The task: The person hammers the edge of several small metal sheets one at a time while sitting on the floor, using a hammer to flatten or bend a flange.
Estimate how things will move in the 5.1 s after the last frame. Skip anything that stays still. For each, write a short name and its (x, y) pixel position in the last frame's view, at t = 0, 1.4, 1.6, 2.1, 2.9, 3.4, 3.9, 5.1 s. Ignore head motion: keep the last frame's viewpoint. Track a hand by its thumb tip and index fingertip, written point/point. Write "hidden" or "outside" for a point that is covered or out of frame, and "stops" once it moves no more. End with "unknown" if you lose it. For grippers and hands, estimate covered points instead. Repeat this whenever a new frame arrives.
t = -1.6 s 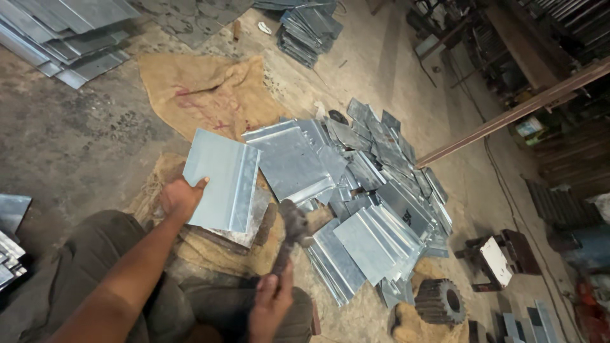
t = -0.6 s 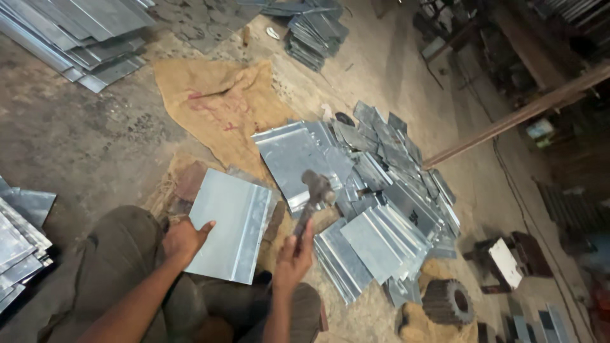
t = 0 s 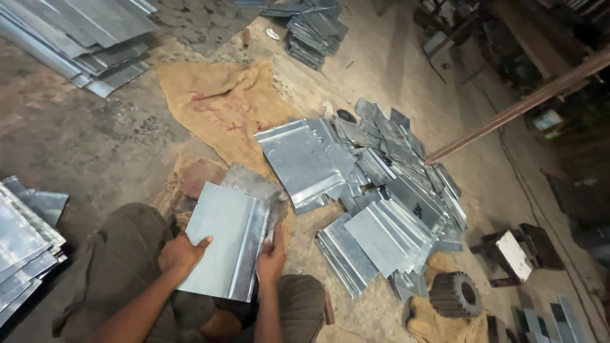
ridged galvanized metal sheet: (225, 242) (269, 216) (262, 219) (256, 221) (227, 235) (223, 244) (224, 242) (225, 230)
ball-peen hammer: (271, 227) (302, 269) (304, 268) (298, 263) (285, 220) (285, 217) (272, 220) (282, 230)
left hand: (211, 239)/(187, 241) (240, 208)/(251, 200) (218, 187)/(228, 175) (240, 226)/(218, 213) (209, 249)/(181, 244) (205, 260)/(183, 244) (205, 257)/(184, 251) (206, 244)/(182, 236)
right hand: (271, 236)/(283, 222) (299, 260)/(298, 261) (300, 260)/(299, 259) (295, 257)/(296, 254) (275, 237)/(291, 223) (276, 234)/(288, 223) (268, 234)/(279, 221) (272, 248)/(288, 234)

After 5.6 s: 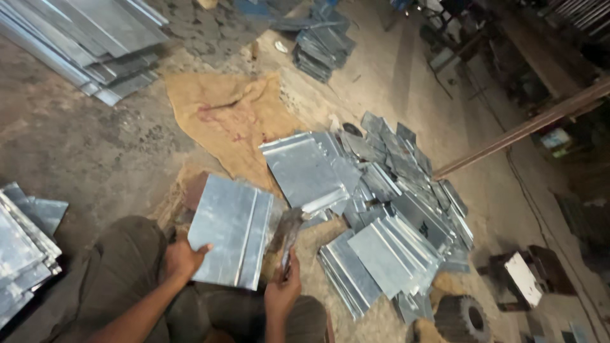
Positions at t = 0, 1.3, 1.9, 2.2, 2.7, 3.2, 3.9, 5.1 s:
ridged galvanized metal sheet: (230, 232) (229, 210) (226, 208) (226, 205) (219, 200) (211, 191) (222, 198) (233, 213)
ball-peen hammer: (288, 242) (270, 241) (266, 251) (283, 247) (282, 246) (291, 254) (265, 262) (263, 259)
left hand: (212, 243)/(188, 237) (213, 223)/(190, 220) (211, 221)/(187, 216) (211, 218)/(186, 211) (205, 214)/(182, 205) (200, 206)/(176, 209) (208, 212)/(186, 202) (220, 225)/(199, 219)
right hand: (278, 263)/(291, 248) (267, 262)/(276, 249) (266, 270)/(273, 256) (271, 274)/(284, 256) (271, 272)/(283, 256) (276, 278)/(289, 263) (262, 282)/(270, 269) (258, 274)/(267, 261)

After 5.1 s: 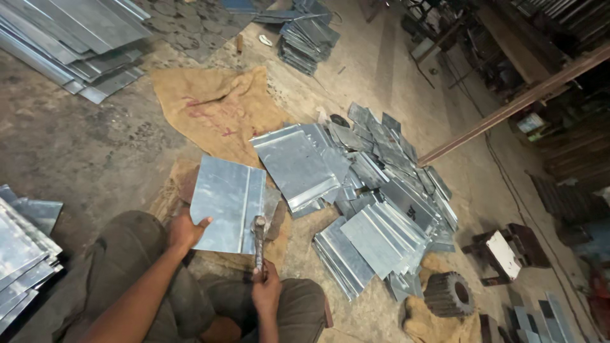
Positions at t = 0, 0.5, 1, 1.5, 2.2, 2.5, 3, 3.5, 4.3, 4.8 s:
ridged galvanized metal sheet: (227, 205) (227, 204) (229, 204) (224, 209) (220, 249) stops
ball-peen hammer: (259, 248) (249, 260) (236, 252) (237, 258) (431, 239) (362, 244) (373, 202) (255, 222) (257, 221) (436, 241)
left hand: (214, 217)/(193, 212) (215, 211)/(201, 203) (214, 211)/(198, 203) (220, 198)/(198, 201) (211, 238)/(194, 235) (209, 237)/(189, 234) (210, 238)/(191, 237) (210, 238)/(191, 238) (205, 236)/(187, 237) (206, 234)/(188, 237)
right hand: (255, 262)/(263, 250) (240, 273)/(241, 272) (235, 276)/(246, 266) (242, 277)/(250, 275) (376, 266)/(357, 229) (322, 239)/(311, 223) (362, 236)/(354, 215) (260, 220)/(253, 230) (267, 237)/(259, 236) (403, 252)/(375, 217)

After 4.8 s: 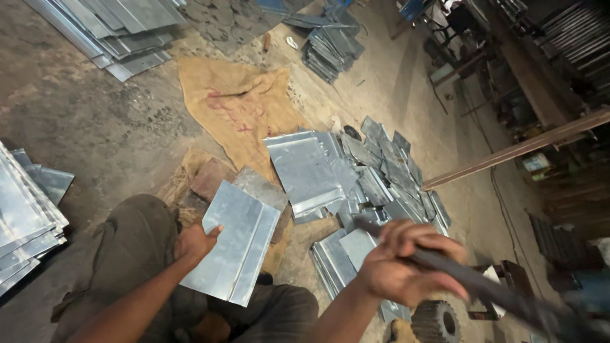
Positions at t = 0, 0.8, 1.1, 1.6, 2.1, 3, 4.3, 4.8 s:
ball-peen hammer: (477, 283) (478, 295) (280, 240) (430, 277) (319, 199) (324, 207) (267, 227) (275, 240)
right hand: (442, 287)/(413, 247) (450, 299)/(424, 263) (309, 254)/(301, 249) (378, 267)/(362, 249) (309, 232)/(299, 238) (297, 231)/(294, 230) (267, 243)/(266, 241) (272, 248)/(265, 245)

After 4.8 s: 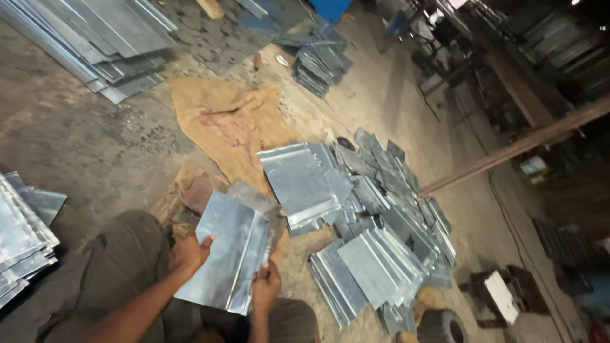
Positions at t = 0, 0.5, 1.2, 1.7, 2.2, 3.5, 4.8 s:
ridged galvanized metal sheet: (225, 252) (226, 252) (238, 209) (239, 192) (238, 187) (243, 190) (238, 188)
ball-peen hammer: (268, 246) (271, 239) (308, 246) (261, 242) (252, 238) (426, 292) (310, 237)
left hand: (213, 233)/(195, 231) (212, 231)/(192, 230) (220, 224)/(200, 220) (218, 183)/(203, 184) (232, 204)/(203, 187) (228, 205)/(206, 197) (225, 200)/(200, 188)
right hand: (266, 254)/(259, 252) (272, 251)/(268, 249) (288, 264)/(291, 263) (257, 259)/(252, 262) (252, 252)/(242, 265) (438, 319)/(411, 281) (304, 260)/(290, 270)

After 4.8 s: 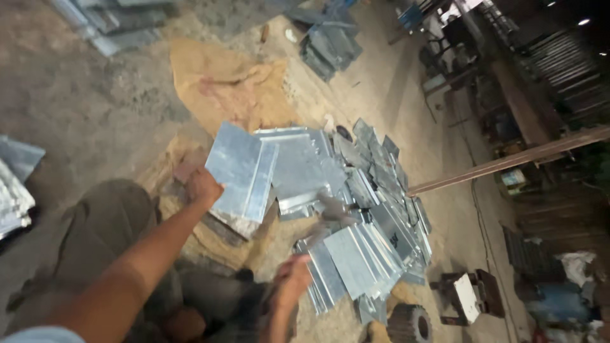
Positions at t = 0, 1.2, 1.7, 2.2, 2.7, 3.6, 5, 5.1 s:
ridged galvanized metal sheet: (241, 172) (239, 171) (241, 170) (237, 178) (239, 168) (240, 168) (227, 189) (225, 188)
ball-peen hammer: (316, 234) (301, 250) (410, 298) (303, 231) (253, 227) (328, 226) (281, 263) (280, 273)
left hand: (227, 184)/(202, 168) (226, 183)/(202, 173) (227, 184)/(202, 173) (223, 184)/(201, 172) (223, 186)/(198, 172) (222, 183)/(199, 168) (217, 190)/(213, 186) (214, 190)/(210, 188)
right hand: (308, 258)/(292, 266) (273, 255)/(269, 253) (371, 293)/(352, 272) (296, 260)/(284, 266) (252, 242)/(247, 254) (311, 250)/(295, 251) (281, 257)/(262, 277) (280, 254)/(267, 275)

